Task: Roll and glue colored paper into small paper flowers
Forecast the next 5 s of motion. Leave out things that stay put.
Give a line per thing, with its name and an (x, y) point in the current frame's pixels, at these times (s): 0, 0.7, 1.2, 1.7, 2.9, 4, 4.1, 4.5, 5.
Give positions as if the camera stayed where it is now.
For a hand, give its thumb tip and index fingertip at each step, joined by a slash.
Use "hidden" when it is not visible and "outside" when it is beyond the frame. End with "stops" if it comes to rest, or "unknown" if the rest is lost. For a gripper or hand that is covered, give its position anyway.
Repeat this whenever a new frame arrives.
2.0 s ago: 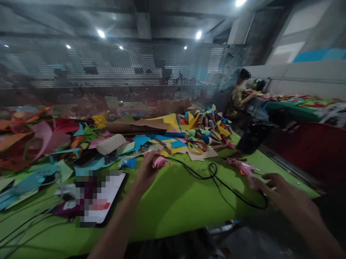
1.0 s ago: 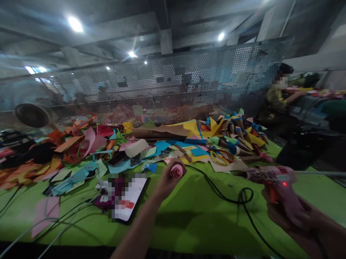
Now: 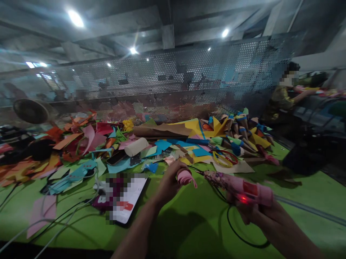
paper cone with pink swirl top: (185, 177) (186, 178) (188, 180) (186, 178) (184, 179) (189, 178) (191, 179) (196, 184) (198, 187)
pink hot glue gun: (244, 190) (234, 189) (233, 188) (235, 189) (245, 183) (289, 200) stops
left hand: (193, 177)/(188, 176) (192, 177)/(188, 176) (194, 179)/(189, 176) (193, 178)/(189, 175) (191, 180)/(189, 178) (193, 180)/(192, 172) (193, 180)/(193, 174) (193, 184)/(198, 176) (200, 187)/(201, 181)
right hand: (237, 200)/(226, 199) (224, 200)/(222, 201) (223, 198)/(220, 194) (226, 200)/(230, 207) (239, 193)/(236, 202) unknown

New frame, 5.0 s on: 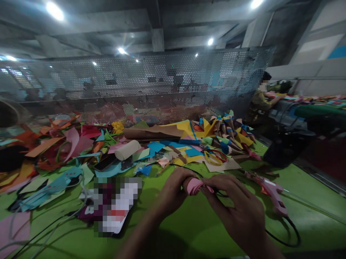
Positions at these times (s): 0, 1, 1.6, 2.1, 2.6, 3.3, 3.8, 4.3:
paper cone with pink swirl top: (194, 186) (193, 187) (190, 180) (191, 177) (192, 172) (194, 172) (189, 168) (190, 169)
left hand: (194, 186)/(196, 180) (196, 186)/(196, 182) (197, 186)/(197, 175) (198, 189)/(197, 168) (198, 185)/(196, 167) (197, 185)/(197, 174) (194, 179)/(193, 170) (192, 180)/(193, 172)
right hand: (206, 186)/(204, 184) (205, 184)/(205, 184) (203, 176)/(201, 166) (202, 169)/(198, 166) (201, 164)/(199, 154) (196, 167)/(195, 160) (202, 158)/(199, 157) (198, 157)/(196, 156)

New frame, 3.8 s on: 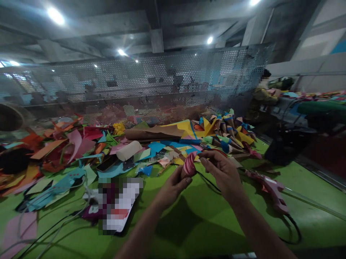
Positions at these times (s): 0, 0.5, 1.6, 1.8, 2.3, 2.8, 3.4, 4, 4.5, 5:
paper cone with pink swirl top: (189, 167) (190, 168) (185, 167) (182, 161) (186, 163) (186, 163) (191, 163) stops
left hand: (194, 178)/(193, 169) (192, 179)/(193, 171) (189, 177)/(188, 170) (184, 171)/(183, 163) (190, 175)/(186, 164) (192, 177)/(189, 170) (192, 175)/(191, 174) (186, 172)/(188, 170) stops
right hand: (202, 158)/(199, 156) (197, 156)/(196, 155) (202, 159)/(197, 152) (193, 167)/(190, 160) (186, 173)/(188, 167) (188, 170)/(190, 168) (200, 162)/(198, 162) (200, 165)/(200, 167) stops

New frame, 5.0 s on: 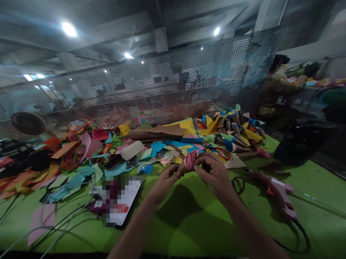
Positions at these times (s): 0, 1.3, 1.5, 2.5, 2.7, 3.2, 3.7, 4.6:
paper cone with pink swirl top: (190, 162) (186, 161) (183, 157) hidden hidden hidden hidden (177, 187)
left hand: (183, 172)/(185, 168) (182, 171)/(185, 168) (180, 168)/(182, 165) (185, 181)/(187, 175) (193, 180)/(192, 179) (190, 179)/(189, 182) (182, 177)/(182, 182) (159, 167)/(161, 155)
right hand: (196, 165)/(195, 167) (196, 163)/(194, 164) (203, 158)/(199, 154) (188, 178)/(196, 181) (188, 180)/(198, 182) (188, 181)/(198, 183) (191, 176)/(197, 181) (197, 171)/(195, 164)

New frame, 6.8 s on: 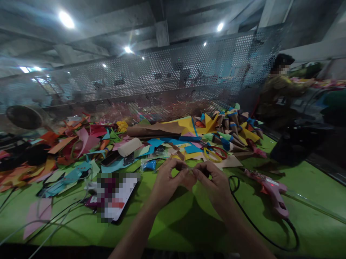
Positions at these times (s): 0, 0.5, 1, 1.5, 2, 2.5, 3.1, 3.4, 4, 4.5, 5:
small clear bag of peach beads: (188, 179) (187, 180) (186, 179) (147, 147) (143, 150) hidden hidden hidden hidden hidden hidden
small clear bag of blue beads: (150, 165) (150, 165) (150, 165) (150, 165) (152, 164) (173, 165) (189, 166) (189, 165) (185, 173) (183, 173) (181, 174)
left hand: (186, 169)/(187, 169) (183, 168)/(184, 170) (184, 167)/(184, 169) (142, 141)/(145, 141) (147, 171)/(150, 162) (165, 167)/(170, 164) (186, 170)/(184, 165) (191, 172)/(189, 162) (184, 175)/(188, 173) (181, 173)/(184, 174) (179, 174)/(182, 174)
right hand: (195, 169)/(195, 173) (193, 170)/(192, 170) (194, 168)/(195, 173) (197, 164)/(194, 157) (194, 165)/(193, 158) (185, 175)/(183, 160) (188, 173)/(190, 167) (191, 171)/(194, 171) (193, 171)/(189, 168) (190, 174)/(188, 175) (190, 174)/(186, 173)

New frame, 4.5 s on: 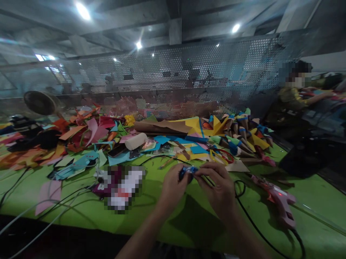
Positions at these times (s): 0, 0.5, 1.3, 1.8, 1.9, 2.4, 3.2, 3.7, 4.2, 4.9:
left hand: (188, 171)/(190, 173) (185, 172)/(189, 172) (187, 176)/(189, 176) (190, 174)/(191, 176) (190, 174)/(190, 176) (189, 175)/(190, 176) (196, 172)/(192, 176) (191, 170)/(187, 171) (196, 173)/(186, 170) (195, 175)/(187, 172)

